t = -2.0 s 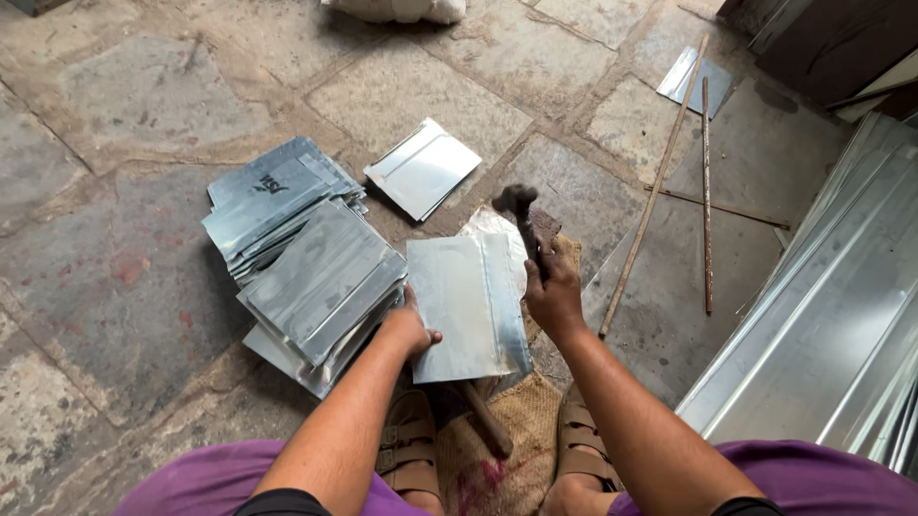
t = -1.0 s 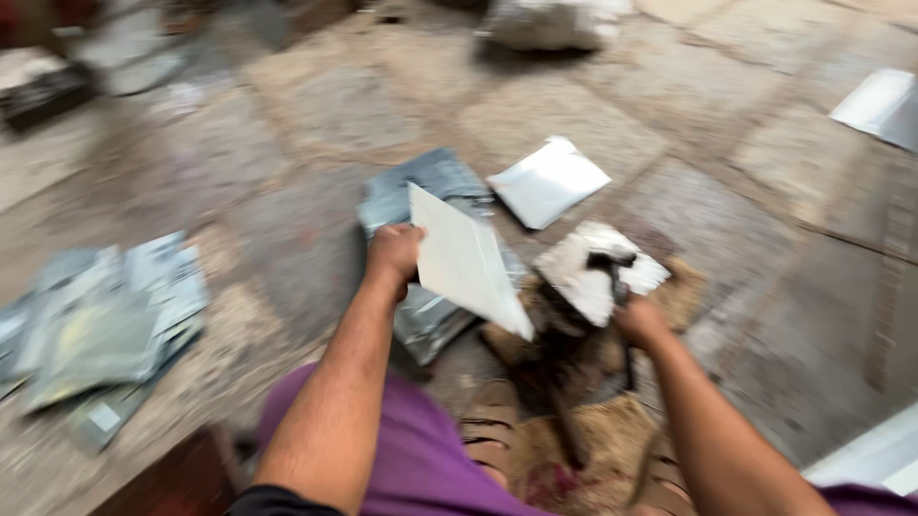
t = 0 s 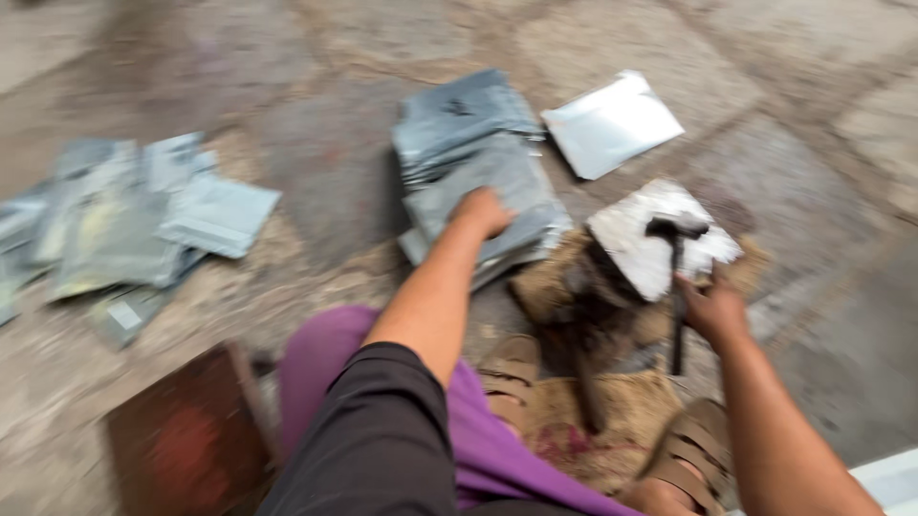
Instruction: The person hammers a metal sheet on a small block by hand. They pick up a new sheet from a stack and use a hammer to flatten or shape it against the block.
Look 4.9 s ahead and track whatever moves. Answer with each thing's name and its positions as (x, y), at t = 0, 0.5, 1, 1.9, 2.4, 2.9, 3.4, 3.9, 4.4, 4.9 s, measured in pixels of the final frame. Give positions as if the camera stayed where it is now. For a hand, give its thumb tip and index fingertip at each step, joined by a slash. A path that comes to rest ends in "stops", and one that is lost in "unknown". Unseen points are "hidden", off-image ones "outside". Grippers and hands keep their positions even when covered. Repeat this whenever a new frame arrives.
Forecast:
ball-peen hammer: (677, 272) (679, 267) (679, 267) (679, 267) (679, 267) (680, 258) outside (684, 249) (680, 287) outside
ribbed galvanized metal sheet: (480, 201) (480, 201) (479, 189) (648, 234) (634, 249) (585, 214) (589, 196) (591, 193) (597, 189) (603, 199)
left hand: (515, 214)/(496, 209) (499, 234)/(502, 236) (499, 236)/(500, 234) (637, 186)/(624, 183) (570, 206)/(555, 221) (552, 202)/(521, 190) (570, 201)/(533, 188) (577, 197)/(536, 187) (582, 194)/(538, 184) (582, 199)/(540, 171)
right hand: (679, 278)/(718, 261) (695, 272)/(727, 255) (700, 263)/(731, 242) (643, 263)/(645, 241) (691, 264)/(677, 266) (671, 294)/(667, 302) (861, 269)/(897, 262) (690, 315)/(700, 298) (684, 333)/(699, 314) (796, 300)/(816, 295)

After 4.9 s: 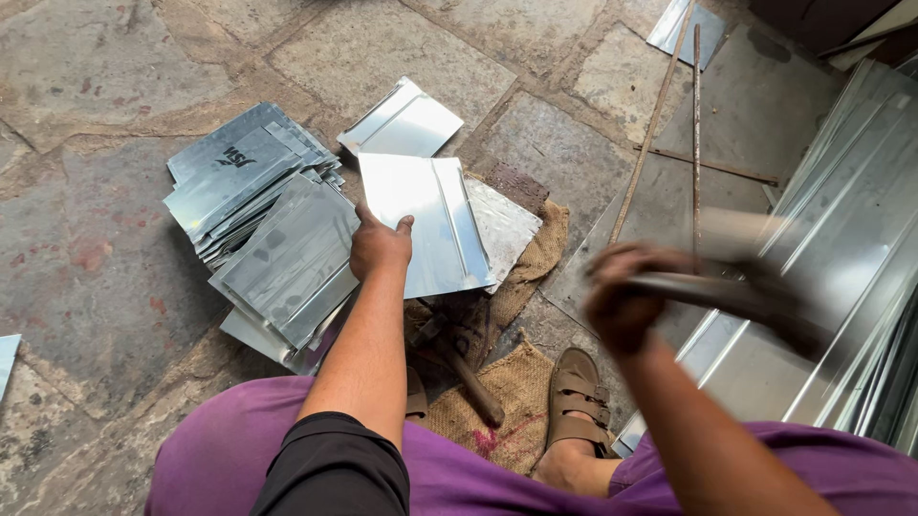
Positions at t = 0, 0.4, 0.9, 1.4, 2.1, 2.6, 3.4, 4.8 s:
ball-peen hammer: (724, 297) (655, 149) (543, 218) (514, 263) (519, 249) (558, 238) (524, 234) (539, 193)
ribbed galvanized metal sheet: (425, 225) (426, 225) (431, 231) (431, 236) (438, 244) (437, 243) (442, 253) (436, 253)
left hand: (411, 221)/(361, 206) (414, 222)/(360, 207) (417, 229)/(365, 213) (420, 230)/(368, 213) (424, 238)/(371, 217) (423, 242)/(376, 219) (423, 247)/(381, 225) (427, 266)/(381, 218)
right hand: (605, 264)/(616, 255) (616, 219)/(621, 223) (553, 269)/(554, 263) (541, 302)/(540, 280) (538, 290)/(541, 276) (555, 268)/(557, 258) (541, 277)/(542, 263) (547, 250)/(547, 246)

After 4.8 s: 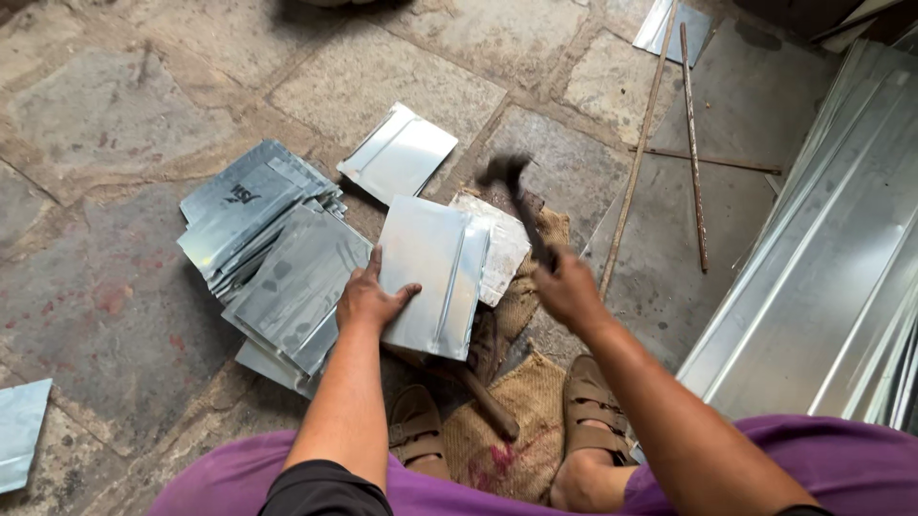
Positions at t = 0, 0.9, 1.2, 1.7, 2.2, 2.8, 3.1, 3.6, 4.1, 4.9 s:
ball-peen hammer: (524, 212) (558, 150) (536, 228) (621, 182) (586, 132) (604, 115) (500, 256) (578, 231) (684, 152) (525, 255)
right hand: (538, 267)/(539, 263) (561, 210)/(574, 178) (533, 251)/(538, 222) (572, 227)/(593, 199) (562, 207)/(573, 176) (568, 204)/(585, 172) (516, 272)/(519, 244) (559, 261)/(565, 235) (596, 225)/(609, 199) (532, 281)/(538, 256)

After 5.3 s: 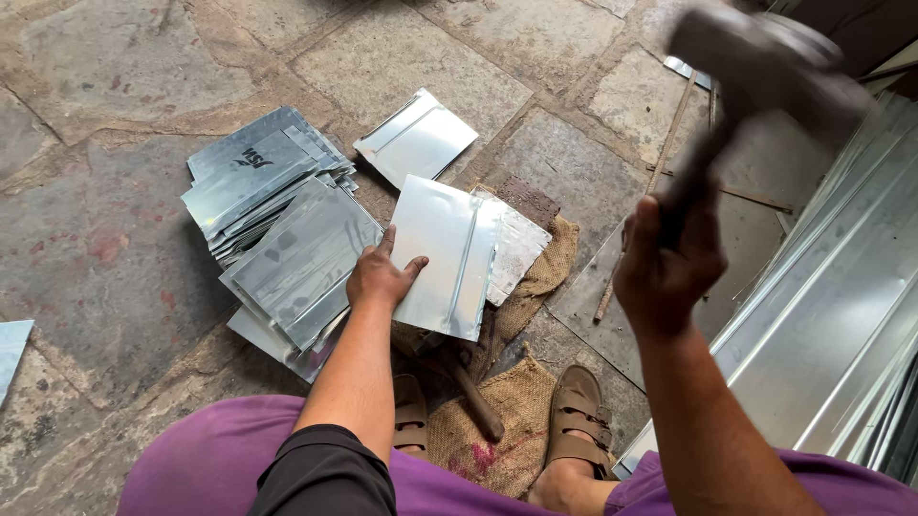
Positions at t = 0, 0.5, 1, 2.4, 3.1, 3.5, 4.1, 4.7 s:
ball-peen hammer: (721, 136) (585, 170) (535, 246) (579, 173) (630, 130) (526, 261) (518, 274) (519, 267)
left hand: (430, 263)/(388, 227) (427, 259)/(386, 224) (422, 259)/(382, 227) (419, 250)/(384, 223) (412, 250)/(379, 226) stops
right hand: (634, 215)/(657, 188) (581, 239)/(590, 214) (542, 282)/(544, 262) (579, 243)/(583, 215) (606, 228)/(620, 201) (536, 292)/(538, 270) (532, 302)/(533, 277) (539, 294)/(541, 271)

